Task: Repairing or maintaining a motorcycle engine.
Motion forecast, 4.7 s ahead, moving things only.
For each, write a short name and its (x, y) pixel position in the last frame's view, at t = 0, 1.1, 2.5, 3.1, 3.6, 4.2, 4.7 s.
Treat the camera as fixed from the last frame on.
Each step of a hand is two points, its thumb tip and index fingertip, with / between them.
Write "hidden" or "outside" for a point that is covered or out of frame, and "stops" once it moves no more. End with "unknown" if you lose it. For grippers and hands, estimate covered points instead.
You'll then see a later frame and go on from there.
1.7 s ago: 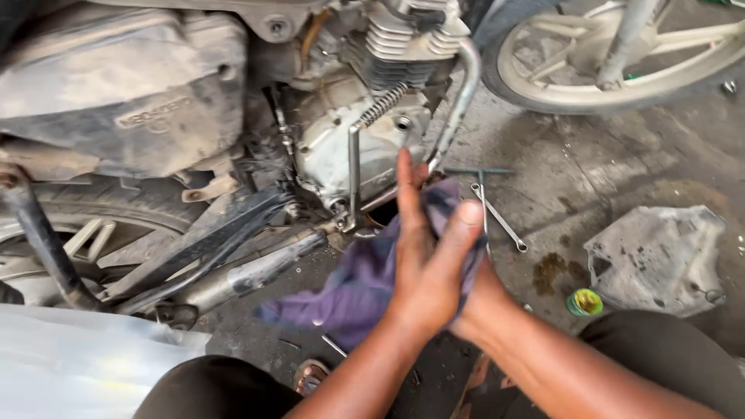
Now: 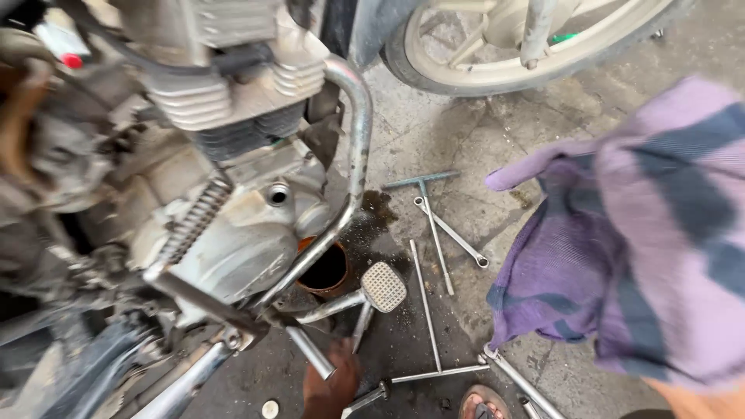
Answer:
purple striped cloth: (634, 239) outside (315, 363) outside (332, 411) (343, 368) (308, 356)
long silver ring spanner: (362, 326) hidden outside (259, 418) (259, 393) (279, 399) (283, 407)
left hand: (333, 368)/(334, 357) outside outside outside outside/(265, 404) outside outside
right hand: (629, 153)/(628, 162) outside (327, 357)/(312, 331) outside/(302, 349) (338, 314)/(318, 316) (344, 286)/(343, 279) (291, 267)/(292, 285)

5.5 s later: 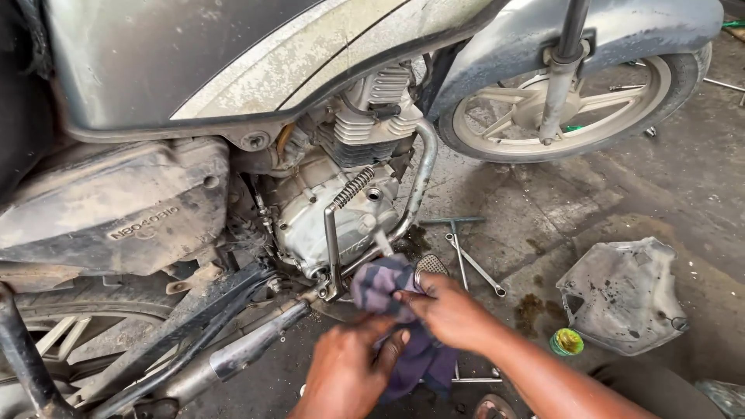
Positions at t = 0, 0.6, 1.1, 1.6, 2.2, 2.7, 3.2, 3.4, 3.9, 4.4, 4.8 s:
purple striped cloth: (402, 320) (415, 308) (492, 240) (456, 287) hidden hidden hidden hidden hidden hidden hidden
long silver ring spanner: (390, 274) (381, 326) (376, 298) (415, 298) (408, 304) (432, 280) (397, 325) (387, 323) (387, 321) (387, 318) (348, 334)
left hand: (401, 332)/(397, 321) (391, 339)/(370, 336) (356, 331)/(342, 327) (396, 341)/(389, 339) (380, 333)/(391, 351) (333, 303)/(328, 290) (329, 274)/(338, 290) (337, 273)/(341, 290) (347, 272)/(343, 282) (342, 266)/(343, 283) (340, 267)/(346, 285)
right hand: (407, 307)/(395, 299) (433, 310)/(432, 299) (510, 219)/(507, 215) (458, 225)/(451, 227) (403, 310)/(392, 307) (433, 280)/(431, 293) (380, 308)/(380, 319) (371, 307)/(371, 314) (348, 342)/(338, 337) (384, 313)/(384, 312) (353, 339)/(346, 333)

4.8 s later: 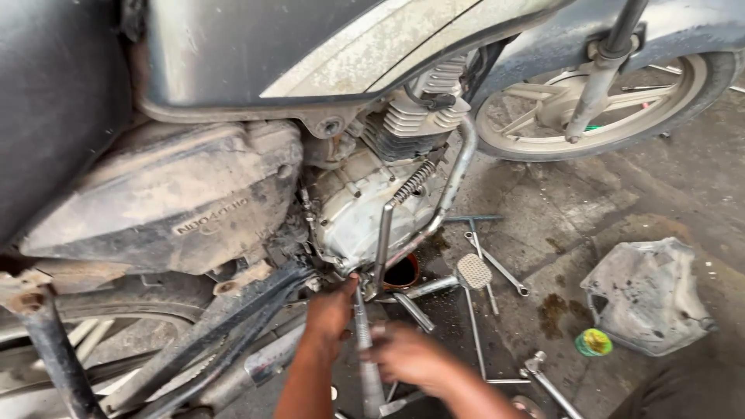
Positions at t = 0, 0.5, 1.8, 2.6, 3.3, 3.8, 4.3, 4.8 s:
long silver ring spanner: (364, 343) (352, 337) (358, 344) (389, 326) (401, 319) (353, 342) (350, 341) (407, 315)
right hand: (371, 349)/(362, 342) (345, 345)/(337, 339) (362, 349)/(351, 341) (393, 335)/(387, 322) (406, 329)/(398, 321) (356, 353)/(350, 347) (354, 355)/(343, 349) (414, 318)/(409, 320)

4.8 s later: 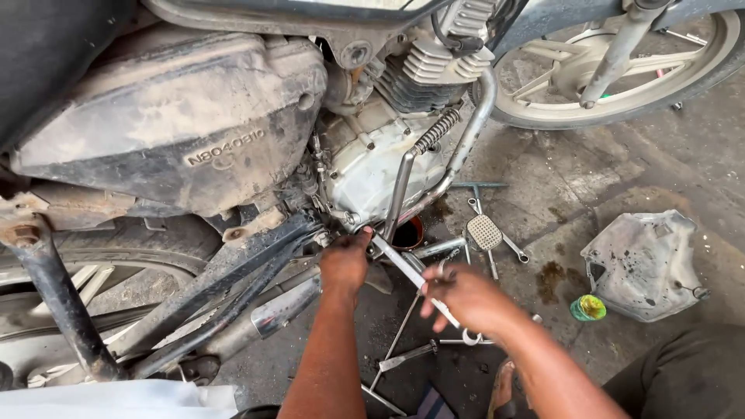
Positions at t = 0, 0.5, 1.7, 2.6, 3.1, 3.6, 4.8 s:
long silver ring spanner: (419, 283) (364, 308) (362, 301) (381, 308) (421, 283) (419, 281) hidden
left hand: (367, 232)/(363, 246) (368, 231)/(369, 243) (372, 235)/(366, 247) (373, 232)/(369, 248) (367, 231)/(363, 244) (371, 230)/(352, 247) (454, 129)/(437, 111)
right hand: (427, 286)/(420, 288) (368, 315)/(361, 311) (370, 320)/(355, 316) (369, 311)/(365, 308) (407, 272)/(399, 287) (410, 280)/(403, 285) (325, 302)/(326, 291)

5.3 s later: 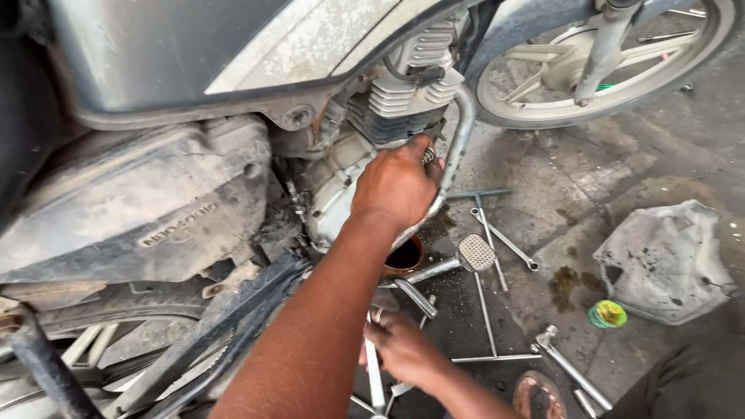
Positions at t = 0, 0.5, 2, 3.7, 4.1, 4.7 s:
long silver ring spanner: (371, 349) (410, 325) (394, 321) hidden (379, 313) (394, 321)
left hand: (441, 162)/(428, 140) (446, 163)/(433, 146) (446, 157)/(432, 135) (423, 137)/(403, 138) (417, 169)/(408, 149) (437, 157)/(420, 140)
right hand: (362, 323)/(362, 337) (394, 301)/(392, 317) (385, 305)/(389, 329) unknown

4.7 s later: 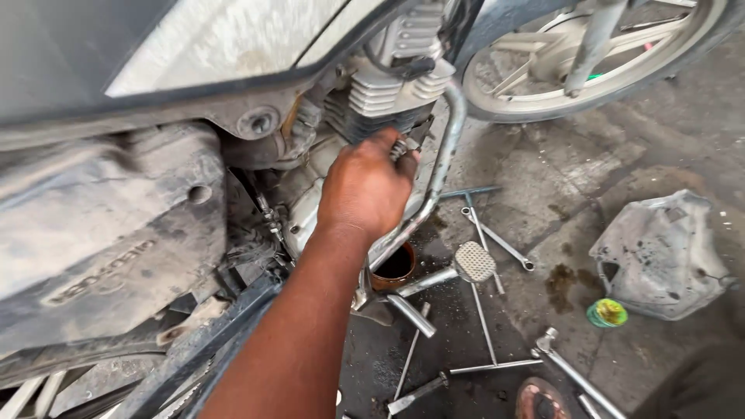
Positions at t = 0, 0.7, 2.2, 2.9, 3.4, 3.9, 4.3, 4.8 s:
long silver ring spanner: (379, 335) (402, 349) (386, 373) (401, 347) (364, 341) (377, 357) (389, 371) (406, 343)
left hand: (416, 157)/(398, 138) (414, 156)/(390, 132) (418, 163)/(389, 143) (419, 157)/(395, 140) (417, 164)/(401, 149) (417, 169)/(396, 153) (421, 172)/(394, 153) (434, 178)/(415, 160)
right hand: (363, 333)/(352, 355) (370, 311)/(377, 345) (368, 328)/(364, 353) (370, 309)/(379, 347) (360, 329)/(354, 358) unknown

